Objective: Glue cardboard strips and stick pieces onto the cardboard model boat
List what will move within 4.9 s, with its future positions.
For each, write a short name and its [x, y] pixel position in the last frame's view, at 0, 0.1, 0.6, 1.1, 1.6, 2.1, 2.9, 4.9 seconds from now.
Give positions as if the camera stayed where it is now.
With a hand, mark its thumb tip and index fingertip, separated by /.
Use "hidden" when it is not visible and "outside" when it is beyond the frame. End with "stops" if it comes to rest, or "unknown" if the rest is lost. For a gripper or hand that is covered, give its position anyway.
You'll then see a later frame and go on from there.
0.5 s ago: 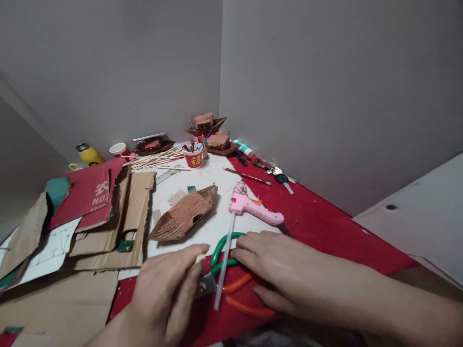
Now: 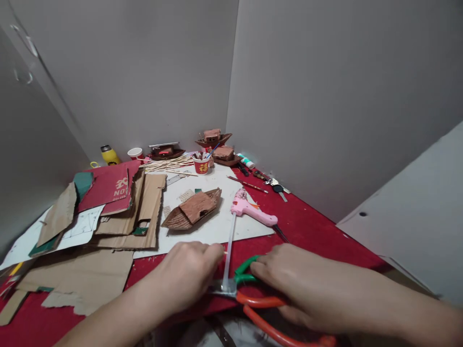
scissors with green and orange handles: [236, 288] [252, 312] [292, 283] [294, 304] [288, 321] outside outside [303, 219]
short wooden stick piece: [216, 238] [217, 239] [224, 246] [266, 292] [259, 318] outside hidden hidden
left hand: [210, 262]/[217, 271] [207, 250]/[210, 262] [226, 251]/[233, 253] [279, 307]/[279, 321] [271, 337]/outside outside unknown
right hand: [287, 297]/[273, 299] [314, 322]/[303, 327] outside/[315, 309] outside/[319, 320] outside/[328, 342] outside outside [310, 227]/[323, 236]

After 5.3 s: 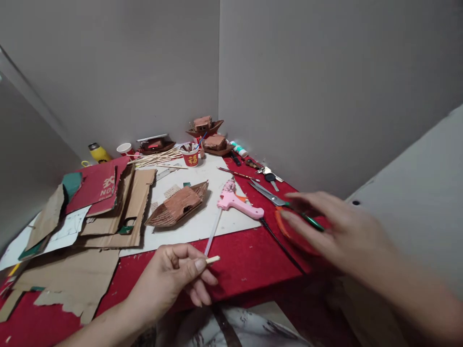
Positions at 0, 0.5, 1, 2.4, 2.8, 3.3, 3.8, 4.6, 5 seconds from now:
short wooden stick piece: [212, 260] [206, 245] [189, 221] [188, 219] [193, 218] [194, 216] [192, 218] [195, 206] [186, 206]
left hand: [212, 259]/[209, 271] [207, 244]/[206, 256] [187, 217]/[194, 228] [184, 207]/[189, 224] [189, 213]/[192, 231] [189, 213]/[198, 232] [188, 213]/[192, 231] [171, 221]/[168, 228] [181, 224]/[171, 204]
right hand: [280, 214]/[278, 203] [210, 247]/[207, 261] [190, 221]/[191, 234] [190, 224]/[196, 234] [193, 221]/[197, 229] [190, 219]/[199, 225] [193, 217]/[190, 222] [200, 206]/[194, 207] [190, 208]/[186, 209]

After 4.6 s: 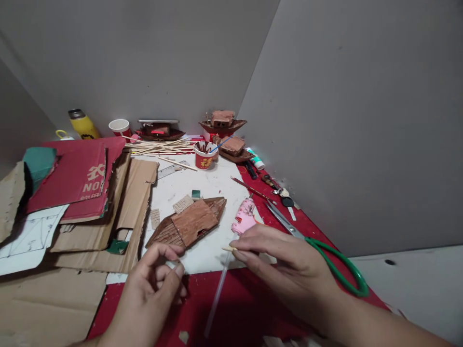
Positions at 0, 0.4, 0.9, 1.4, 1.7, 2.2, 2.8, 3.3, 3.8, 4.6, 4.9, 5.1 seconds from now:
short wooden stick piece: [229, 249] [206, 234] [205, 233] [205, 233] [219, 269] hidden hidden hidden [200, 257] [202, 253] stops
pink hot glue gun: [245, 221] [245, 221] [245, 221] [245, 221] [245, 221] [245, 221] [288, 212] [266, 261] [245, 264] [240, 265] stops
left hand: [190, 260]/[179, 262] [196, 257]/[180, 221] [192, 244]/[184, 211] [193, 248]/[189, 214] [189, 278]/[192, 249] [204, 298]/[222, 292] [191, 261]/[199, 257] [188, 266]/[199, 265] [190, 266]/[202, 261] [191, 262]/[200, 256] stops
right hand: [236, 250]/[228, 251] [212, 238]/[206, 239] [211, 233]/[206, 235] [212, 237]/[206, 239] [228, 275]/[220, 274] [245, 259]/[239, 244] [294, 219]/[287, 210] [248, 274]/[230, 256] [232, 266]/[245, 271] stops

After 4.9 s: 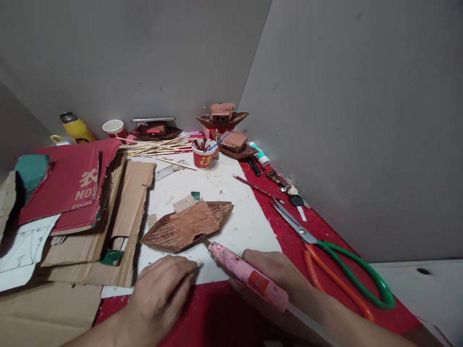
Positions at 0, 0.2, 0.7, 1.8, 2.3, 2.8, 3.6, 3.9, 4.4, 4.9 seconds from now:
short wooden stick piece: [199, 264] [199, 265] [199, 263] [193, 250] [195, 243] [193, 242] stops
pink hot glue gun: [247, 275] [244, 274] [241, 275] [255, 195] stops
left hand: [188, 275]/[198, 269] [189, 276]/[198, 269] [187, 275]/[198, 268] [184, 272]/[199, 266] [187, 266]/[202, 254] [185, 259]/[197, 249] [190, 254]/[200, 242] [189, 253]/[200, 242] [188, 252]/[202, 243] [191, 253]/[199, 240]
right hand: [235, 274]/[252, 283] [234, 274]/[249, 282] [229, 275]/[239, 281] [256, 205]/[260, 198] [225, 225]/[215, 213] [214, 224]/[197, 207] stops

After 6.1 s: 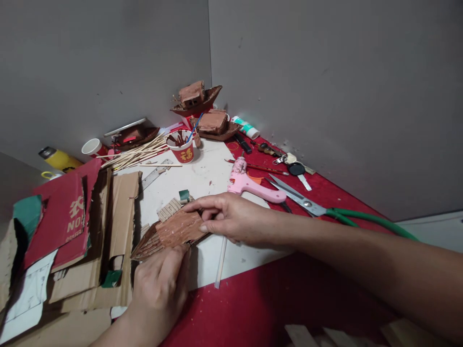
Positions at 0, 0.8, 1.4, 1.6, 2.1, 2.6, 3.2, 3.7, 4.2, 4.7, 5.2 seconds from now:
short wooden stick piece: [187, 245] [187, 246] [187, 242] [187, 242] [187, 242] [187, 242] [187, 242] [182, 221] [189, 232] [190, 238] [190, 238]
brown cardboard model boat: [175, 231] [172, 230] [173, 227] [173, 228] [175, 229] [171, 233] [178, 228] [179, 216] [179, 218] [177, 223] [164, 220]
left hand: [182, 257]/[190, 255] [184, 258]/[186, 246] [143, 270]/[153, 276] [104, 281]/[120, 302] outside outside [110, 274]/[120, 278] [154, 249]/[150, 251] [141, 277]/[153, 276] [146, 294]/[150, 302] [128, 314]/[147, 292]
right hand: [204, 228]/[181, 213] [199, 227]/[182, 211] [194, 220]/[186, 203] [194, 223]/[185, 203] [197, 200]/[198, 185] [196, 210]/[203, 209] [209, 230]/[206, 233] [210, 220]/[212, 223] [215, 218]/[212, 221] [218, 220]/[213, 214] [211, 217]/[213, 215]

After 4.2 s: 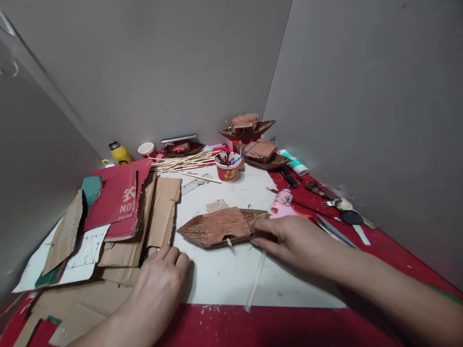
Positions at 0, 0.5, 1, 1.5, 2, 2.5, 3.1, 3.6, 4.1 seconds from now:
small corrugated cardboard strip: hidden hidden hidden [182, 319] [265, 242] [246, 243] [241, 240] [238, 248] [243, 251]
left hand: [174, 269]/[183, 273] [177, 286]/[179, 294] [160, 297]/[179, 285] [188, 327]/[195, 298] [252, 224]/[246, 240] [248, 243]/[237, 249] [241, 240]/[234, 245] [253, 249]/[250, 258] [256, 254]/[247, 256]
right hand: [256, 238]/[251, 241] [260, 241]/[252, 234] [262, 234]/[257, 234] [262, 245]/[256, 239] [270, 258]/[269, 276] [259, 249]/[265, 263] [257, 243]/[251, 234] [254, 259]/[252, 252] [252, 243]/[257, 246]

